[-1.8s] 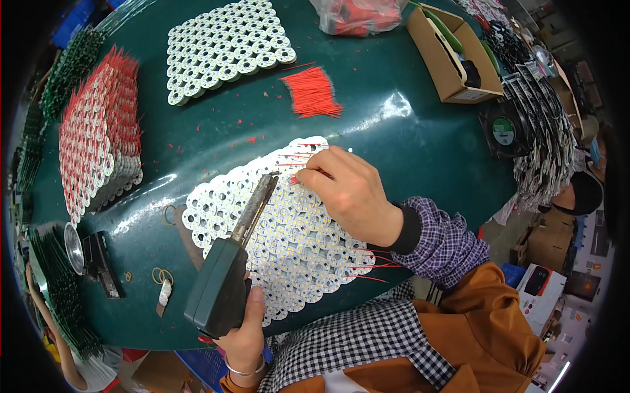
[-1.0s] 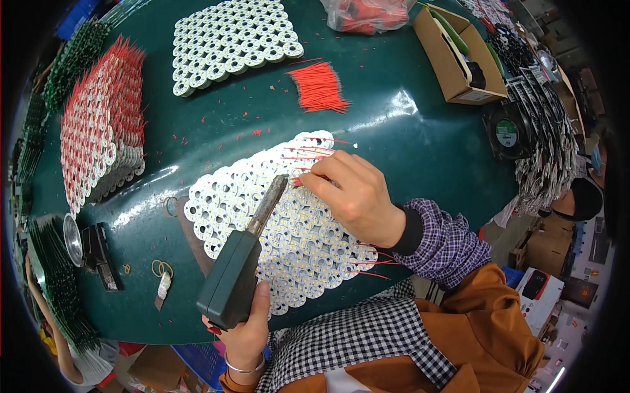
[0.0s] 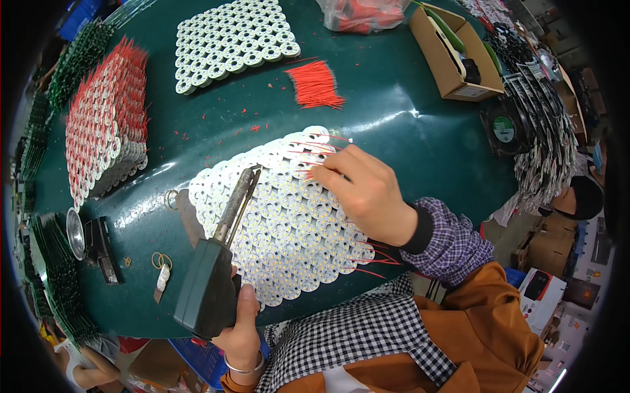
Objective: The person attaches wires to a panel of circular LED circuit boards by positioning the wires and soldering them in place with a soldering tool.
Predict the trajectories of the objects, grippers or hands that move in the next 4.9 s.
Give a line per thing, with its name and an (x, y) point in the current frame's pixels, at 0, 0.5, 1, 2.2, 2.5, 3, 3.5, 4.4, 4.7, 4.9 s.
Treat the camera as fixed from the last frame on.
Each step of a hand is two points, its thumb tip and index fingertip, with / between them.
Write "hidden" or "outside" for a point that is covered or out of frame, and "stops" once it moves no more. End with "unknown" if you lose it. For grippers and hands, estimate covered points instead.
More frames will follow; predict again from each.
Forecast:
dark green soldering gun: (214, 257) (204, 258) (219, 258) (239, 258) (258, 248) (256, 250) (241, 260) (259, 258) (251, 263) (257, 260)
small bunch of red wires: (310, 175) (314, 174) (317, 189) (316, 188) (316, 188) (316, 187) (317, 190) (311, 196) stops
left hand: (248, 288)/(216, 264) (239, 289)/(211, 266) (249, 291)/(223, 269) (271, 294)/(254, 277) (272, 285)/(258, 270) (275, 286)/(264, 280) (269, 291)/(248, 272) (279, 292)/(265, 286) (271, 295)/(256, 284) (273, 294)/(256, 279)
right hand: (326, 186)/(325, 176) (334, 184)/(325, 174) (337, 200)/(330, 187) (334, 196)/(328, 186) (335, 195)/(328, 186) (333, 195)/(327, 186) (336, 199)/(330, 188) (329, 204)/(326, 198) stops

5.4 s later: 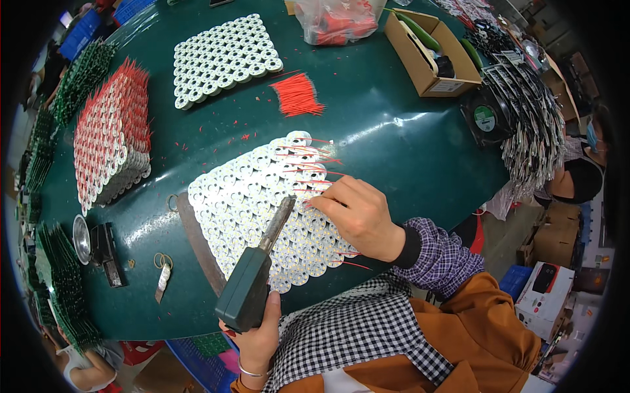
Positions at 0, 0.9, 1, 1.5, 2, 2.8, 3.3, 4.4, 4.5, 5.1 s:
dark green soldering gun: (253, 263) (256, 269) (255, 270) (265, 263) (263, 265) (259, 270) (263, 270) (268, 279) stops
small bunch of red wires: (308, 204) (310, 203) (310, 204) (310, 203) (310, 202) (307, 211) (307, 211) (318, 220) stops
left hand: (269, 297)/(250, 278) (274, 298)/(262, 290) (272, 300)/(260, 292) (279, 295)/(267, 282) (278, 295)/(271, 291) (271, 301)/(257, 288) (281, 301)/(269, 296) (281, 311)/(263, 293) (283, 311)/(265, 294) (284, 309)/(271, 296)
right hand: (325, 210)/(318, 203) (327, 210)/(321, 204) (327, 210)/(321, 204) (326, 211)/(320, 203) (326, 210)/(321, 203) (325, 213)/(317, 210) (325, 212)/(316, 210) (338, 229)/(331, 223) stops

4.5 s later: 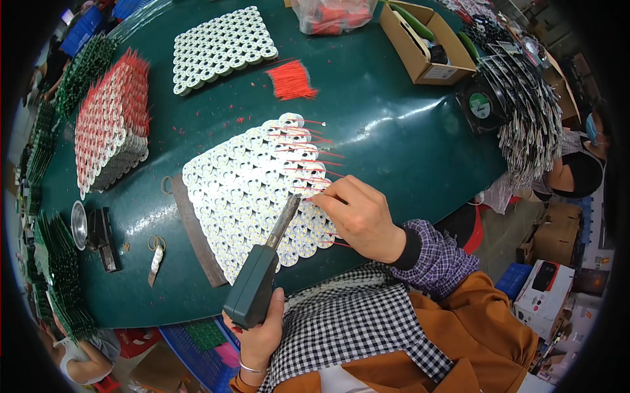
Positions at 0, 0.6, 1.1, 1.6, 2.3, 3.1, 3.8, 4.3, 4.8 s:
dark green soldering gun: (261, 261) (263, 260) (264, 260) (260, 257) (244, 262) (248, 269) (264, 265) (246, 275) (253, 271)
small bunch of red wires: (309, 199) (311, 198) (311, 197) (310, 198) (311, 196) (314, 203) (312, 203) (312, 202) (324, 208)
left hand: (274, 295)/(256, 276) (275, 293)/(262, 278) (276, 293)/(264, 281) (279, 288)/(266, 279) (267, 292)/(254, 281) (272, 298)/(252, 282) (276, 296)/(266, 289) (268, 301)/(250, 285) (271, 300)/(252, 282)
right hand: (330, 209)/(322, 201) (331, 208)/(322, 198) (331, 209)/(321, 197) (332, 209)/(322, 200) (331, 207)/(322, 197) (323, 208)/(322, 204) (331, 213)/(326, 209) (332, 214)/(324, 206) (339, 214)/(335, 211)

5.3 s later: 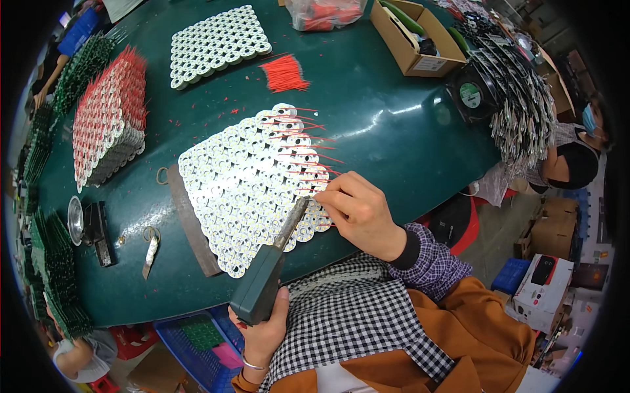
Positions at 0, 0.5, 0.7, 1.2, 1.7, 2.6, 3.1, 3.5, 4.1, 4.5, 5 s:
dark green soldering gun: (268, 260) (261, 265) (251, 269) (267, 260) (240, 273) (180, 261) (189, 244) (192, 243) (196, 258) (210, 266) (240, 270)
small bunch of red wires: hidden hidden hidden hidden hidden hidden hidden (272, 64) (301, 66) (319, 119) (311, 206)
left hand: (284, 290)/(272, 283) (278, 295)/(267, 285) (276, 296)/(264, 284) (279, 291)/(268, 278) (269, 296)/(258, 288) (214, 279)/(191, 269) (220, 264)/(213, 259) (220, 263)/(214, 258) (229, 280)/(208, 267) (242, 297)/(219, 272) (265, 300)/(239, 278)
right hand: (328, 203)/(325, 200) (328, 202)/(325, 200) (329, 203)/(325, 199) (331, 204)/(324, 201) (331, 204)/(324, 201) (286, 56)/(281, 52) (279, 68)/(277, 67) (284, 64)/(279, 65) (315, 69)/(312, 72) (344, 124)/(342, 124) (328, 213)/(320, 208)

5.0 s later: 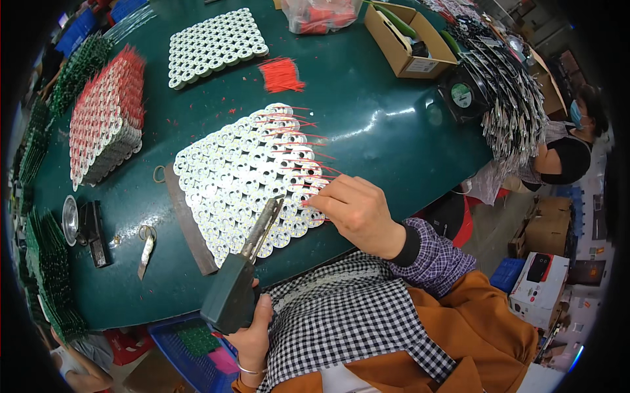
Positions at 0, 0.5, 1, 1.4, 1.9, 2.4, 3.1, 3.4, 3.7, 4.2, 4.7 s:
dark green soldering gun: (236, 268) (256, 269) (258, 267) (247, 278) (240, 280) (247, 288) (256, 286) (253, 290) (257, 286) (242, 304) (249, 300)
small bunch of red wires: (307, 203) (307, 205) (306, 205) (306, 206) (306, 205) (303, 223) (302, 222) (302, 222) (302, 222) (302, 222) (300, 230)
left hand: (262, 298)/(236, 276) (275, 297)/(262, 287) (270, 299)/(258, 287) (267, 303)/(254, 292) (263, 305)/(242, 284) (265, 315)/(247, 297) (271, 314)/(260, 302) (268, 315)/(257, 303) (270, 313)/(260, 301) (263, 322)/(252, 311) (266, 326)/(252, 310)
right hand: (324, 210)/(316, 204) (323, 210)/(319, 206) (325, 210)/(318, 206) (324, 210)/(318, 206) (322, 207)/(315, 202) (323, 230)/(314, 221) (321, 229)/(315, 221) (322, 229)/(313, 221) (321, 229)/(313, 221) (321, 230)/(314, 223) (319, 234)/(311, 230)

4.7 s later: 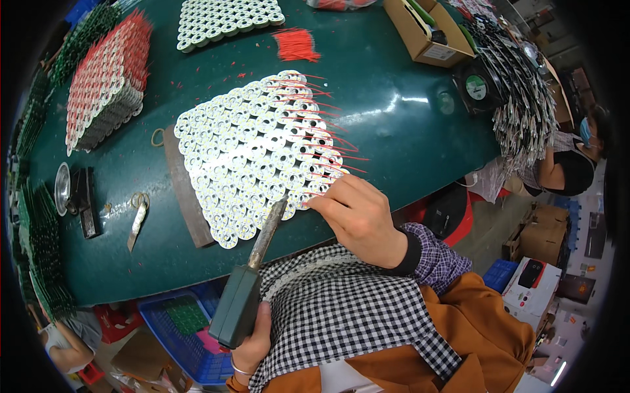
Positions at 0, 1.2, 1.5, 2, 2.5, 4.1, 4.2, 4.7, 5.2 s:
dark green soldering gun: (244, 278) (254, 275) (242, 288) (242, 263) (249, 259) (215, 270) (189, 279) (167, 244) (171, 216)
small bunch of red wires: (305, 204) (304, 205) (304, 205) (296, 183) (296, 185) hidden hidden hidden hidden
left hand: (260, 307)/(246, 289) (266, 303)/(259, 292) (252, 313)/(244, 299) (260, 294)/(245, 273) (262, 290)/(252, 276) (240, 291)/(228, 282) (218, 299)/(197, 284) (202, 272)/(174, 247) (206, 242)/(195, 227)

